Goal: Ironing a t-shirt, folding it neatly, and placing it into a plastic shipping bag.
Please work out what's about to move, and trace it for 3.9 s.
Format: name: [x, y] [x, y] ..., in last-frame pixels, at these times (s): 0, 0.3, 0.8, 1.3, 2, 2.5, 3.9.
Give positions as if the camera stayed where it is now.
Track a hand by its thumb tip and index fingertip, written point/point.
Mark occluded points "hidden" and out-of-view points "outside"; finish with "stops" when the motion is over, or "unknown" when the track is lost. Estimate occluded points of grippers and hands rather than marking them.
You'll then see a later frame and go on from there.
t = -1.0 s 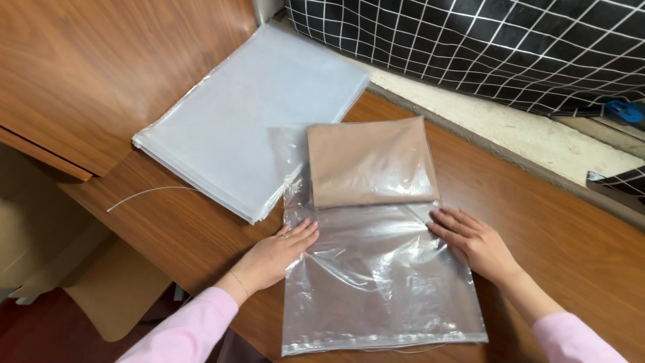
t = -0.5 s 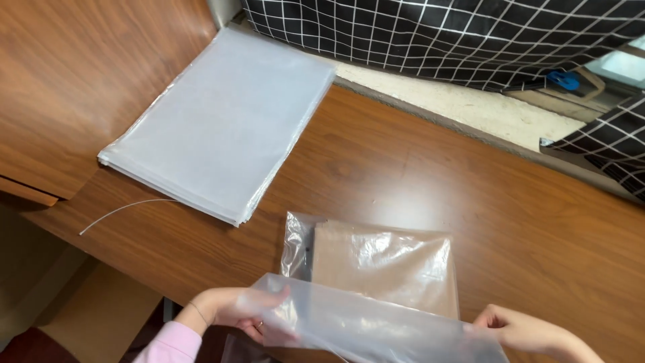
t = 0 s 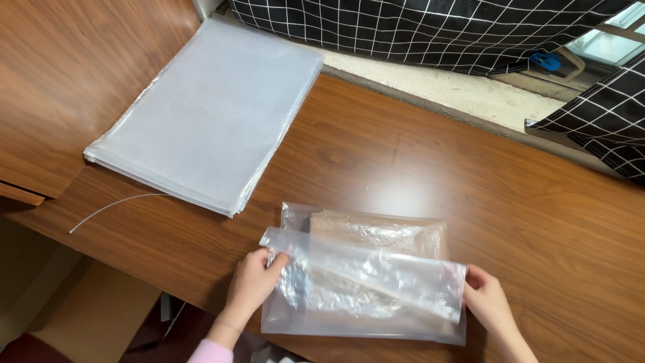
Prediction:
clear plastic bag with folded tan t-shirt: [367, 274] [364, 272] [364, 272] [364, 273] [367, 274] [379, 260] [209, 294]
left hand: [290, 253]/[268, 275] [293, 234]/[276, 238] [359, 262]/[345, 221] [360, 262]/[345, 222] [300, 231]/[293, 230] [273, 268]/[270, 279] [120, 276]/[111, 290]
right hand: [449, 274]/[447, 279] [442, 255]/[462, 248] [371, 257]/[385, 224] [372, 255]/[383, 225] [435, 242]/[441, 243] [477, 304]/[482, 293] [283, 308]/[287, 292]

